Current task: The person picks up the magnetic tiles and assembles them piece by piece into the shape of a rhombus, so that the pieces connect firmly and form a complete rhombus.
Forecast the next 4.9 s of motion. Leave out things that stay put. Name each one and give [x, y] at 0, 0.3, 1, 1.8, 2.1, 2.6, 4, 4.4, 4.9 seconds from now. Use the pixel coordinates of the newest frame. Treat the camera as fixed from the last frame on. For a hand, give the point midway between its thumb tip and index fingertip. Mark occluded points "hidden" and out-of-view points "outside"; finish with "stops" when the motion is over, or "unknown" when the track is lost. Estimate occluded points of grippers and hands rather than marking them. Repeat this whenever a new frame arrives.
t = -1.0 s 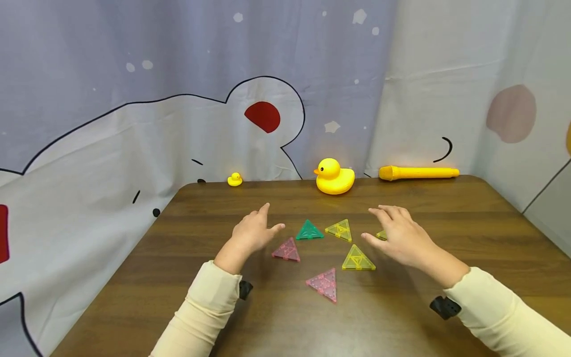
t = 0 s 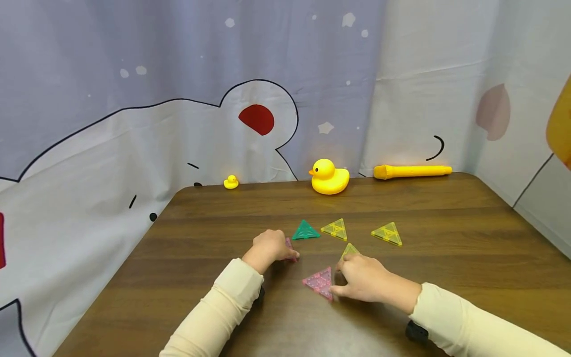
pink triangular magnetic tile: [289, 246] [290, 246] [295, 258] [311, 264] stops
left hand: [288, 252] [290, 254] [291, 248] [307, 255] stops
right hand: [331, 281] [328, 292] [329, 287] [329, 287] [328, 285] [334, 265] [344, 252] stops

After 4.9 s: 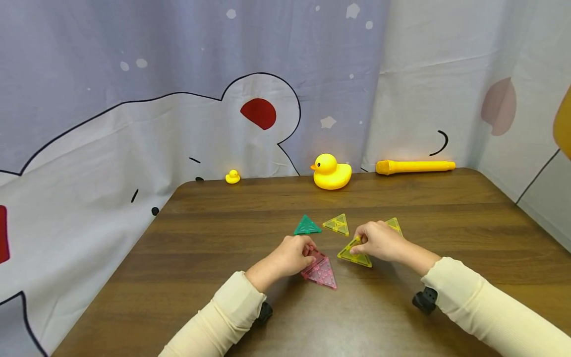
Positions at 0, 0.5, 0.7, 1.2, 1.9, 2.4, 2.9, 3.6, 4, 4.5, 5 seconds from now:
pink triangular magnetic tile: [316, 259] [316, 257] [315, 257] [316, 256] [313, 255] [317, 258] [308, 258] [297, 258] [280, 252] [273, 246] [272, 245]
yellow triangular magnetic tile: [354, 255] [350, 256] [347, 259] [335, 269] [320, 275] [320, 275] [322, 278] [289, 265] [271, 258] [264, 252] [265, 253]
left hand: [312, 253] [312, 252] [312, 253] [312, 253] [312, 253] [312, 250] [322, 257] [288, 245] [271, 238] [266, 232] [267, 233]
right hand: [350, 249] [345, 252] [341, 255] [330, 266] [315, 272] [323, 276] [325, 276] [334, 269] [335, 260] [337, 250] [320, 244]

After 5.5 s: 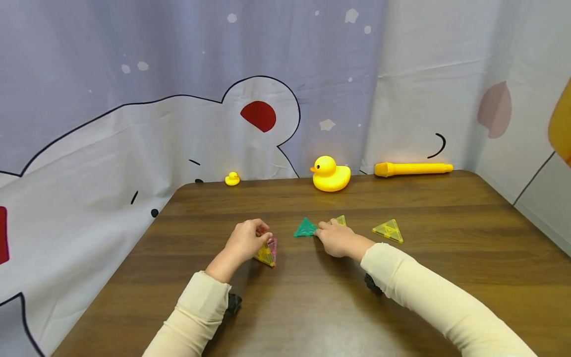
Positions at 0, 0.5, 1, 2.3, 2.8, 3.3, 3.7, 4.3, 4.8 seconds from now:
green triangular magnetic tile: [306, 229] [309, 251] [312, 261] [312, 262] [312, 262] [313, 262] [313, 262] [310, 259] [307, 259]
yellow triangular magnetic tile: [340, 220] [340, 220] [340, 220] [332, 229] [343, 231] [346, 233] [341, 243] [326, 261] [313, 266]
left hand: [268, 232] [277, 230] [294, 244] [303, 258] [303, 259] [303, 259] [303, 259] [303, 259] [296, 256]
right hand: [315, 236] [320, 260] [323, 270] [332, 229] [341, 232] [346, 231] [340, 241] [323, 259] [314, 265]

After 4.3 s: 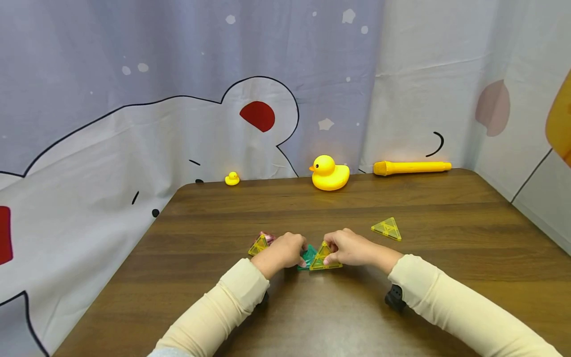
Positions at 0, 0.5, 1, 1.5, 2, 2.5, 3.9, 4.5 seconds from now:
yellow triangular magnetic tile: [325, 258] [312, 263] stops
yellow triangular magnetic tile: [387, 228] [387, 228] [387, 228] [387, 228] [381, 229] [381, 229] [356, 226] [341, 239]
right hand: [322, 257] [313, 262] [315, 260] [346, 235] [371, 223] [374, 225] [360, 225] [344, 239]

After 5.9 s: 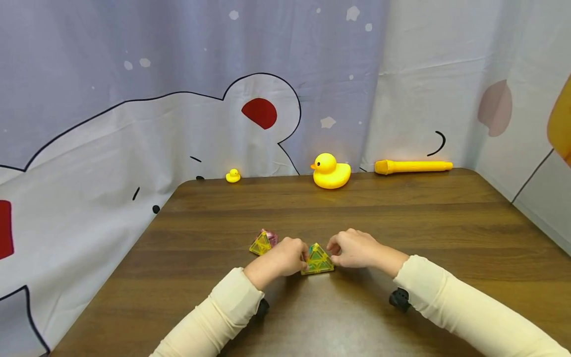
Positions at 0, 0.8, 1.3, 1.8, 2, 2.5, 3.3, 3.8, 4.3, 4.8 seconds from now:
pink triangular magnetic tile: [270, 238] hidden hidden [272, 243] [273, 242] [273, 243] [291, 247] [299, 250] [306, 251] [307, 250]
yellow triangular magnetic tile: [260, 244] [260, 244] [260, 244] [262, 246] [263, 246] [263, 246] [281, 252] [290, 253] [299, 256] [299, 255]
left hand: [304, 265] [297, 247] [278, 234] [258, 236] [256, 240] [258, 242] [276, 249] [285, 252] [293, 255] [290, 254]

